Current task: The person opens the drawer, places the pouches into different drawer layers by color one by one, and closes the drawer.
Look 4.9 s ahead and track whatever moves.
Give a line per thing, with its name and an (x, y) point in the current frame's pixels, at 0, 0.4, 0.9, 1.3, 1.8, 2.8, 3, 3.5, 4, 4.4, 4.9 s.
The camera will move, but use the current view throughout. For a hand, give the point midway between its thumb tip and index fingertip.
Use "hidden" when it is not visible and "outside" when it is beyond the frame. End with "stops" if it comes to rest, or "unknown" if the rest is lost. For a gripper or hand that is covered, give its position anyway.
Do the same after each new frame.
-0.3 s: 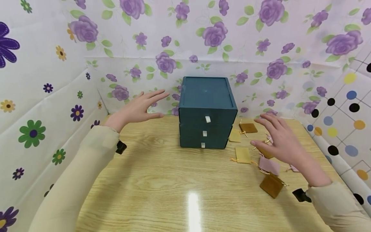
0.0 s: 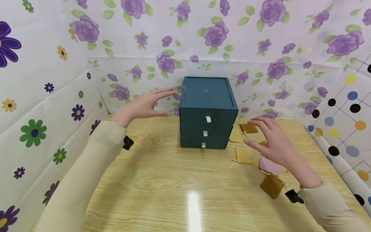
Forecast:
teal top drawer: (209, 116) (209, 116) (209, 116) (209, 116) (208, 116) (209, 122) (209, 125) (210, 129) stops
left hand: (171, 105) (181, 104) (181, 106) stops
right hand: (243, 131) (227, 131) (213, 125) (207, 124) (206, 121) (207, 130) (208, 133) (210, 143) (210, 147) stops

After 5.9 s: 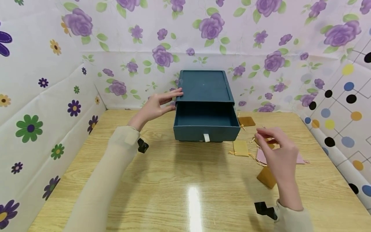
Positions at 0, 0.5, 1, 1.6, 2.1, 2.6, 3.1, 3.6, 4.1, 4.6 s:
brown drawstring pouch: (267, 177) (267, 177) (267, 177) (270, 178) (269, 178) (269, 179) (268, 178) (269, 155) (265, 130) (263, 111)
right hand: (252, 132) (264, 146) (264, 158) (266, 168) (267, 169) (266, 169) (266, 165) (268, 144) (267, 119) (262, 100)

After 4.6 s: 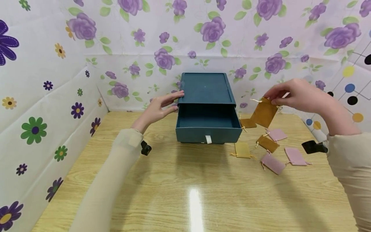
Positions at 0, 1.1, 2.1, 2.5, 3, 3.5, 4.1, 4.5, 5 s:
brown drawstring pouch: (264, 113) (223, 100) (201, 113) (199, 116) (200, 116) (197, 123) stops
right hand: (264, 101) (217, 90) (191, 103) (189, 108) (191, 108) (192, 105) (208, 95) (226, 84) (247, 83)

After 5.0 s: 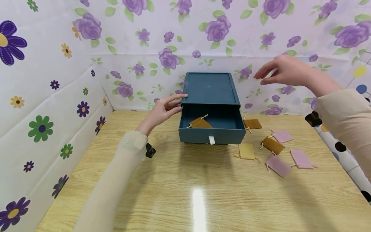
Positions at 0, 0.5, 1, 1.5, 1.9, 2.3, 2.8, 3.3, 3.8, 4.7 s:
brown drawstring pouch: (273, 146) (273, 146) (273, 146) (273, 146) (273, 146) (272, 146) (272, 147) (271, 140) (275, 124) (272, 97)
right hand: (253, 83) (259, 96) (260, 112) (263, 126) (263, 133) (262, 138) (265, 139) (266, 131) (270, 115) (267, 87)

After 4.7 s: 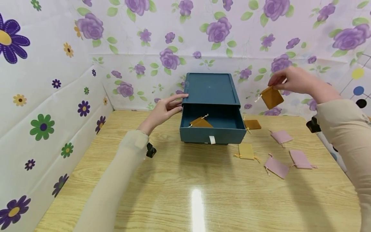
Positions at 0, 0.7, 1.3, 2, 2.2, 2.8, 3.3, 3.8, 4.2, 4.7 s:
brown drawstring pouch: (272, 97) (256, 87) (238, 94) (221, 110) (218, 114) (212, 120) (210, 126) stops
right hand: (267, 88) (251, 77) (233, 85) (214, 100) (210, 106) (201, 114) (198, 112) (201, 110) (208, 104) (222, 92)

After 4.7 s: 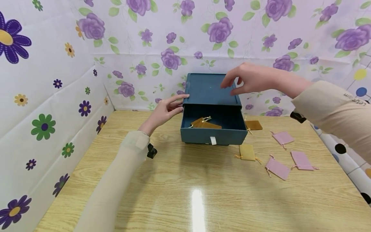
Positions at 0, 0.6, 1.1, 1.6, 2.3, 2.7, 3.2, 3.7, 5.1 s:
right hand: (223, 93) (241, 82) (248, 87) (250, 89) (247, 103) (245, 114) (244, 125) (245, 129) (248, 135)

